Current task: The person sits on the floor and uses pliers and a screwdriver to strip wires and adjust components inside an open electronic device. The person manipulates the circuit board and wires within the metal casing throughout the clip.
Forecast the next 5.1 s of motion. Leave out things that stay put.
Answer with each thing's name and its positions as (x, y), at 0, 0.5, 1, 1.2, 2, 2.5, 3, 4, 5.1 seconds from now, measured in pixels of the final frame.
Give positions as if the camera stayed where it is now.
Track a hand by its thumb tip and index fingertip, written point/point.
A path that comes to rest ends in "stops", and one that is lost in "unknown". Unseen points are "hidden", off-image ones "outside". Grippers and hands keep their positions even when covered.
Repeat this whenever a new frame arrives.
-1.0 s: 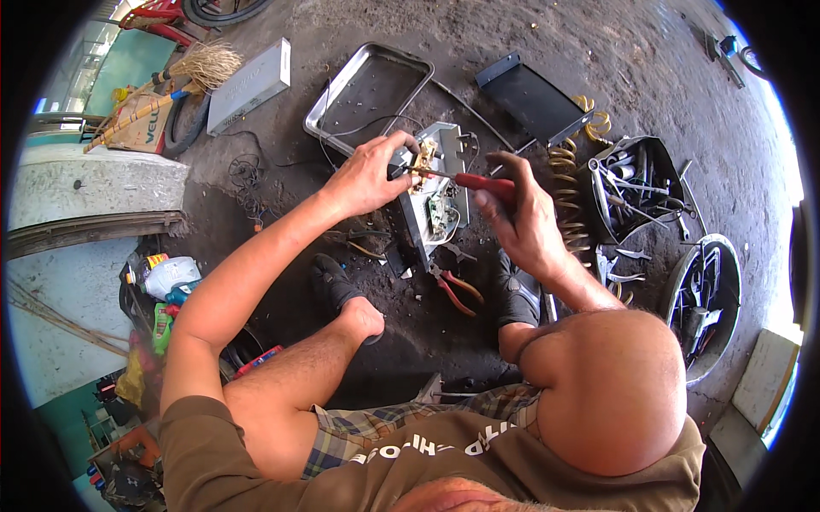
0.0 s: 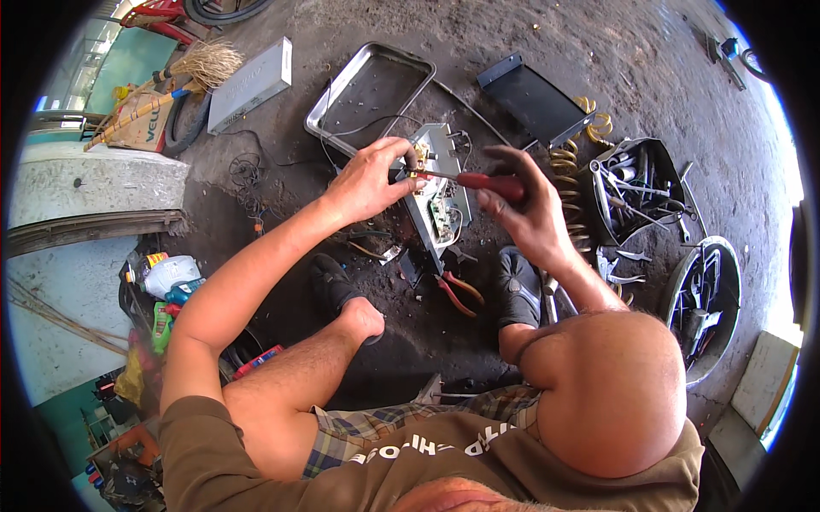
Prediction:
open metal electronic device casing: (437, 195) (434, 193) (415, 196) (419, 191) (436, 195) (446, 197) (447, 201) (417, 210) (414, 202)
red-handled screwdriver: (477, 182) (461, 183) (480, 198) (485, 203) (503, 219) (504, 224) (512, 235) hidden hidden
yellow-brown circuit board: (419, 166) (416, 166) (401, 177) (401, 180) (407, 200) (407, 200) (407, 200) (416, 168) (422, 161)
left hand: (420, 182)/(409, 162) (402, 183)/(400, 161) (391, 178)/(385, 174) (386, 180)/(384, 178) (373, 214)/(373, 209) (381, 191)/(377, 184) (358, 152)/(345, 143) (368, 186)/(369, 186) (375, 182)/(366, 161)
right hand: (484, 193)/(485, 172) (483, 197)/(475, 174) (427, 234)/(433, 213) (412, 250)/(424, 234) (447, 244)/(442, 232) (451, 235)/(452, 233) (458, 239)/(459, 236) (447, 218)/(454, 211) (462, 198)/(474, 190)

